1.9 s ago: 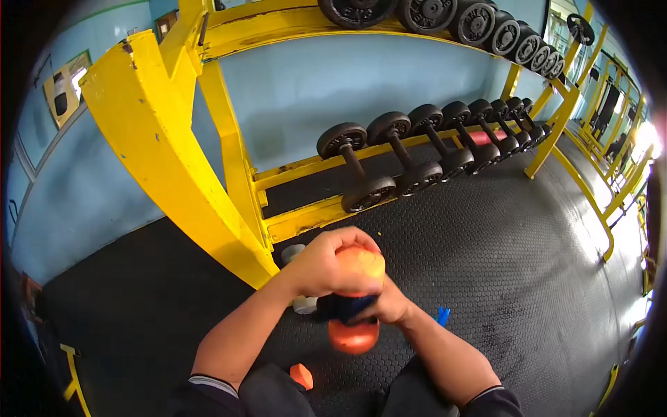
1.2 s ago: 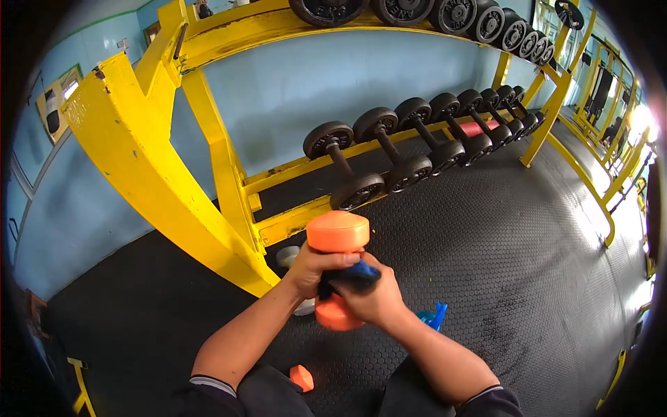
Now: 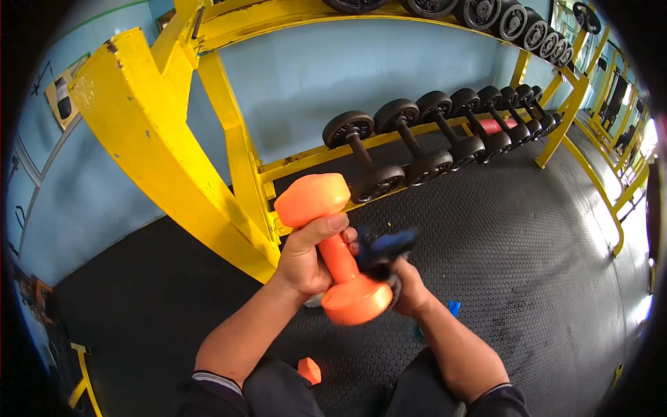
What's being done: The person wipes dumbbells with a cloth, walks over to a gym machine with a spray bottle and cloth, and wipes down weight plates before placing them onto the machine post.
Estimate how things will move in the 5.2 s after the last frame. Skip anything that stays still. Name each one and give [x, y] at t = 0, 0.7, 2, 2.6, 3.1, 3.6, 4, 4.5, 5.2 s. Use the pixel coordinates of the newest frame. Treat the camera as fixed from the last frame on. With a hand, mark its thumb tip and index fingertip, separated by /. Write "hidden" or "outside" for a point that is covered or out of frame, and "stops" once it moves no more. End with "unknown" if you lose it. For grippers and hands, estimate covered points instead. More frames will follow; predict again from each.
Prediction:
orange dumbbell: [336, 253] [327, 266] [355, 255] [344, 280] [367, 269] [367, 256] [356, 254] [349, 244] [354, 245]
gray and blue cloth: [384, 253] [372, 320] [367, 305] [384, 276] [411, 288] [397, 267] [386, 264] [374, 256] [375, 256]
left hand: [338, 217]/[338, 208] [311, 263]/[331, 175] [376, 239]/[360, 192] [378, 250]/[370, 229] [409, 290]/[383, 267] [366, 372]/[369, 350] [341, 313]/[336, 271] [350, 292]/[336, 275] [353, 293]/[338, 276]
right hand: [380, 254]/[357, 251] [414, 264]/[373, 272] [380, 251]/[346, 254] [368, 285]/[392, 246] [386, 266]/[381, 257] [375, 257]/[380, 252] [363, 258]/[376, 251] [355, 251]/[367, 243] [358, 251]/[369, 243]

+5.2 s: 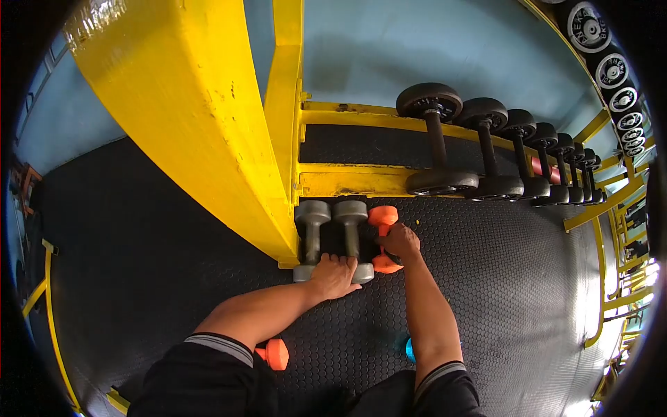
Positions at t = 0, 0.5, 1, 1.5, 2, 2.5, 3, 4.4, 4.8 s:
orange dumbbell: [267, 353] [267, 353] [267, 353] [275, 321] [374, 307] [402, 277] [428, 276] [383, 358] [398, 352]
gray and blue cloth: [394, 254] [432, 258] [436, 280] [411, 297] [440, 323] [514, 356] [498, 278] [396, 344] [418, 338]
left hand: [357, 288]/[347, 262] [341, 292]/[339, 251] [264, 360]/[270, 330] [289, 336]/[294, 315] [366, 315]/[393, 295] [415, 291]/[421, 267] [445, 291]/[441, 248] [450, 375]/[467, 279] [420, 356]/[453, 220]
right hand: [378, 242]/[392, 236] [422, 249]/[437, 238] [427, 273]/[434, 256] [443, 317]/[448, 275] [426, 305]/[402, 282] [482, 371]/[538, 331] [492, 291]/[466, 258] [387, 331]/[380, 269] [419, 323]/[388, 278]

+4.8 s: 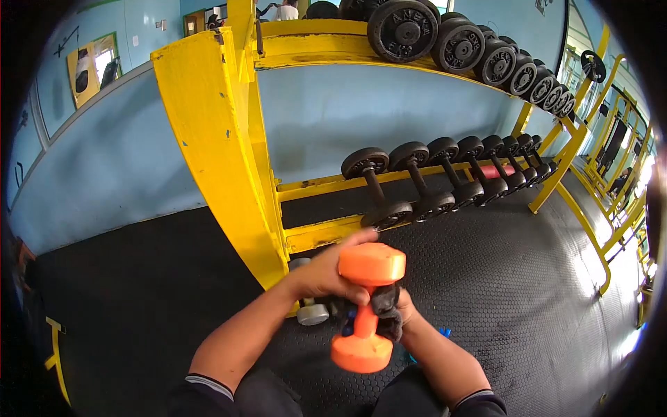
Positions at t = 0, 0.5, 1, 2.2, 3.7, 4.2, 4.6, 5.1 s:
orange dumbbell: [367, 311] [349, 284] [338, 251] [352, 238] [375, 296] [397, 266] [385, 266] [388, 265]
gray and blue cloth: [384, 308] [373, 280] [353, 288] [367, 307] [372, 345] [412, 284] [405, 291] [382, 317]
left hand: [367, 294]/[372, 230] [378, 275]/[355, 233] [355, 233]/[315, 205] [369, 231]/[323, 181] [388, 275]/[376, 261] [342, 350]/[350, 322] [332, 347]/[336, 322] [375, 326]/[377, 294]
right hand: [376, 293]/[353, 278] [358, 278]/[352, 267] [354, 306]/[358, 275] [409, 269]/[387, 260] [373, 307]/[368, 300] [397, 277]/[404, 269] [384, 275]/[392, 266] [384, 291]/[377, 288]

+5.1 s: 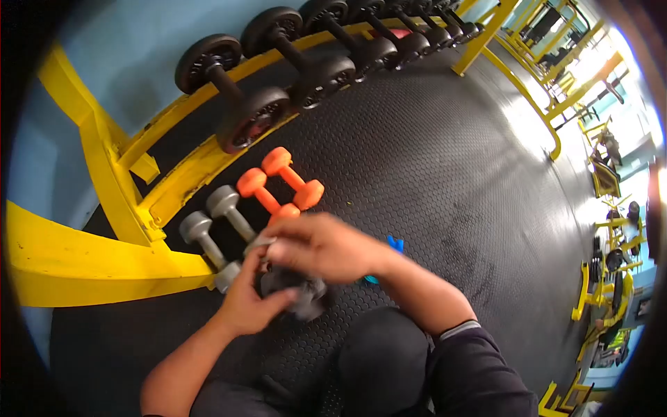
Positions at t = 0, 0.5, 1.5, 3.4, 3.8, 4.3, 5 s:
gray and blue cloth: [294, 287] [279, 313] hidden [641, 193] [645, 184] [630, 183] [621, 182]
blue spray bottle: [381, 263] [387, 267] hidden [645, 155] [638, 152] [627, 155] [625, 159]
left hand: [294, 295]/[277, 245] [274, 320]/[274, 294] unknown
right hand: [273, 258]/[266, 248] [400, 251]/[399, 238] unknown

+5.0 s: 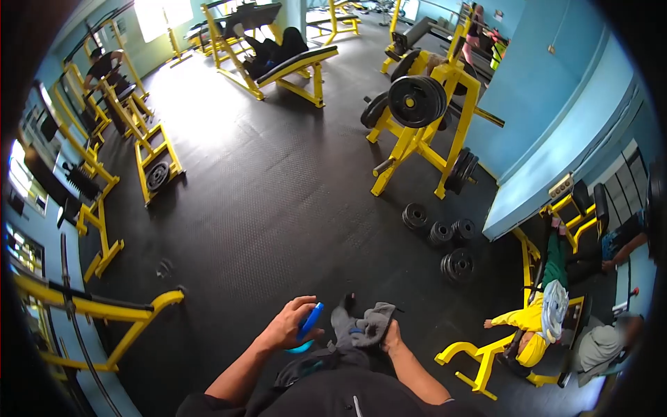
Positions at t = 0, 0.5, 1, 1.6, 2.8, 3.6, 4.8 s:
gray and blue cloth: [363, 324] [355, 216] [364, 185] [364, 185] [364, 185] [389, 184] [384, 186]
blue spray bottle: [302, 335] [327, 210] [350, 206] [358, 206] [346, 201] [347, 210] [349, 191]
black weight plate: [416, 214] [416, 214] [416, 214] [417, 217] [376, 217] stops
left hand: [322, 333]/[319, 308] [343, 200]/[345, 182] [363, 198]/[369, 195] [362, 208]/[372, 207] [354, 205]/[362, 205] [359, 212]/[363, 211] [353, 192]/[356, 180]
right hand: [377, 316]/[367, 316] [354, 199]/[351, 201] [394, 213]/[395, 216] [404, 214]/[417, 209] [367, 228]/[368, 214] [392, 220]/[395, 220] [375, 216]/[380, 213]

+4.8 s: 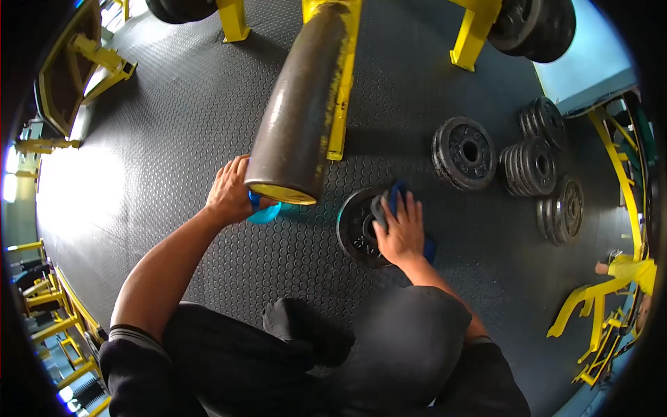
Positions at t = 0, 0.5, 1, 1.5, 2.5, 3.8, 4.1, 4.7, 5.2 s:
gray and blue cloth: [398, 214] [422, 237] [426, 297] [435, 278] [423, 236] [408, 306] hidden [407, 211] outside
black weight plate: [374, 227] [374, 227] [379, 227] [372, 222] [360, 209] [377, 216] [391, 208] [388, 201] [410, 235]
left hand: [270, 209]/[255, 165] [234, 226]/[230, 173] [355, 290]/[353, 259] [374, 275]/[382, 235] [346, 174]/[373, 187] [392, 188]/[392, 200] [374, 172]/[398, 183] [403, 198]/[394, 191] [441, 274]/[432, 232]
right hand: [375, 228]/[382, 205] [389, 245]/[391, 224] [405, 278]/[404, 278] [437, 279]/[430, 275] [350, 266]/[350, 237] [397, 240]/[383, 237] [430, 217]/[414, 206] [409, 179]/[407, 172] [433, 244]/[407, 210]

